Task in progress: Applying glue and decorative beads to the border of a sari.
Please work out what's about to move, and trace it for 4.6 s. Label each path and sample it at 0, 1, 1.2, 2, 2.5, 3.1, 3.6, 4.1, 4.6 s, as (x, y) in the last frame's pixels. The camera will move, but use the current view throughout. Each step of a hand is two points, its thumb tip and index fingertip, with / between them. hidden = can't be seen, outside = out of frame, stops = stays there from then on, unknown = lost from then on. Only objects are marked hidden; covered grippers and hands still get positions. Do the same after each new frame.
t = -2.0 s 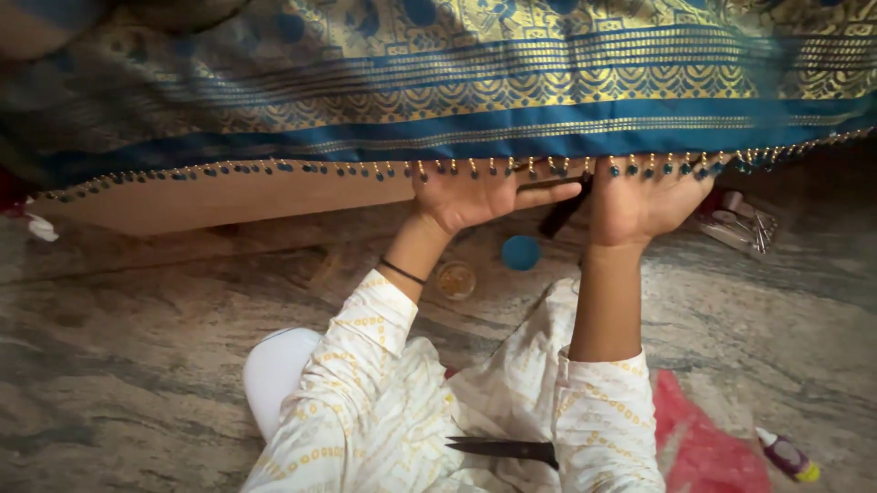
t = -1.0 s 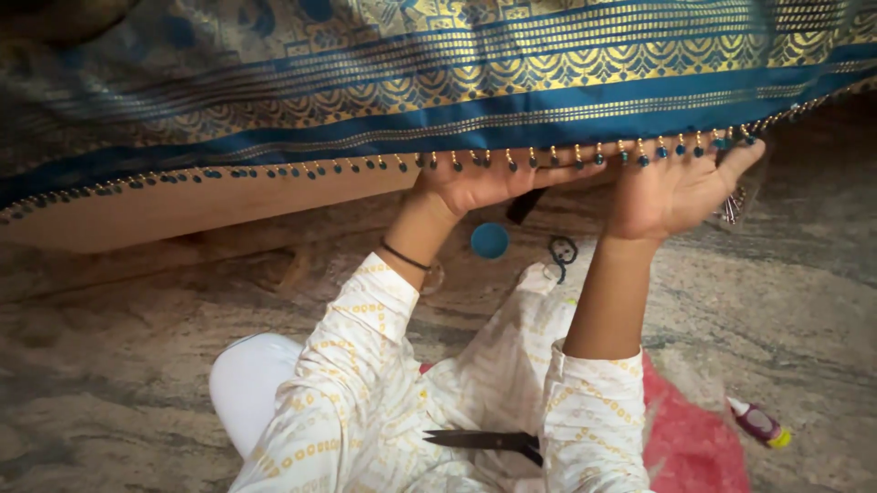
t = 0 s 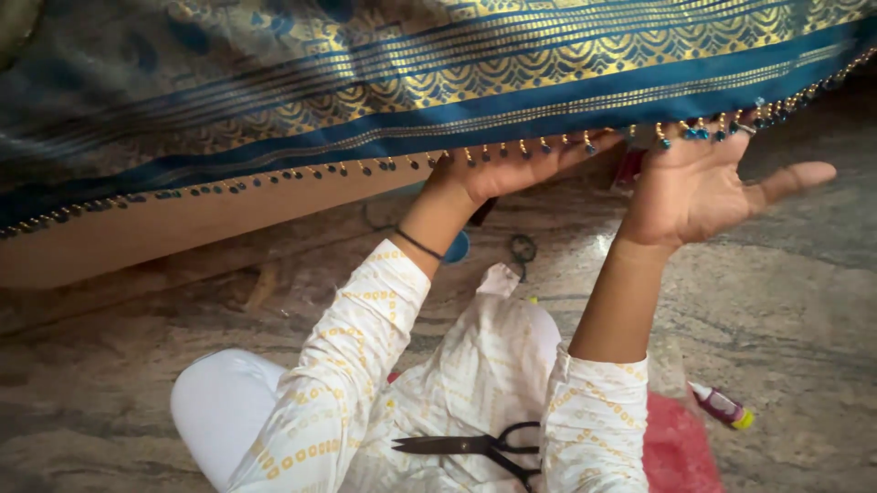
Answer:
blue and gold sari with beaded border: (397, 79) (415, 63) (420, 63) (425, 66) (412, 69) (396, 69) (389, 43) (416, 41) (413, 50)
left hand: (548, 103)/(600, 125) (609, 90)/(671, 118) (614, 84)/(692, 108) (580, 72)/(672, 93) (571, 95)/(661, 123) (541, 129)/(619, 149) (667, 160)/(730, 191) (693, 96)/(758, 103) (719, 51)/(838, 95)
right hand: (834, 172)/(778, 67) outside/(856, 65) outside/(869, 60) outside outside outside outside outside outside

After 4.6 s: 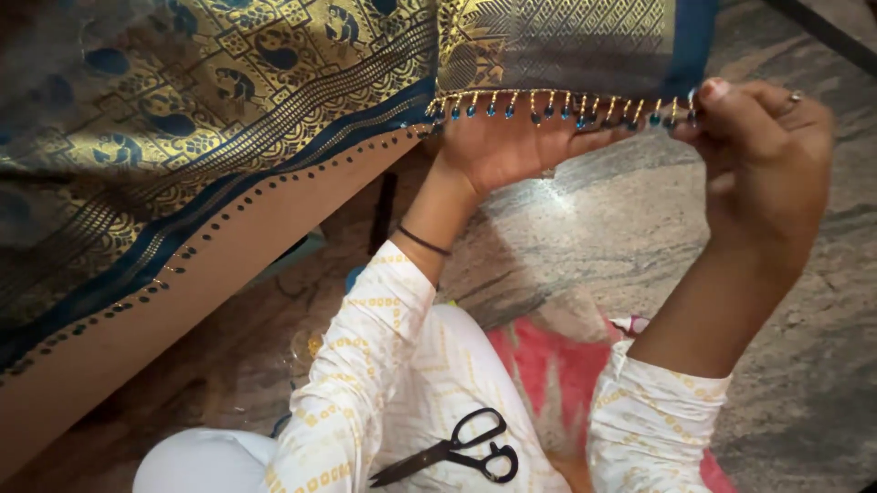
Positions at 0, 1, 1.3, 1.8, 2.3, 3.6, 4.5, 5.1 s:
blue and gold sari with beaded border: (267, 107) (336, 80) (342, 80) (369, 73) (389, 89) (368, 95) (347, 99) (345, 104)
left hand: (496, 33)/(592, 35) (529, 60)/(636, 78) (514, 76)/(632, 83) (537, 97)/(645, 120) (554, 118)/(663, 146) (550, 97)/(684, 121) (514, 76)/(616, 51) (441, 99)/(531, 84)
right hand: (716, 95)/(713, 102) (726, 112)/(725, 112) (742, 121)/(740, 120) (775, 149)/(764, 151) (821, 164)/(806, 158) (806, 171)/(796, 177) (837, 80)/(841, 86) (824, 57)/(834, 60)

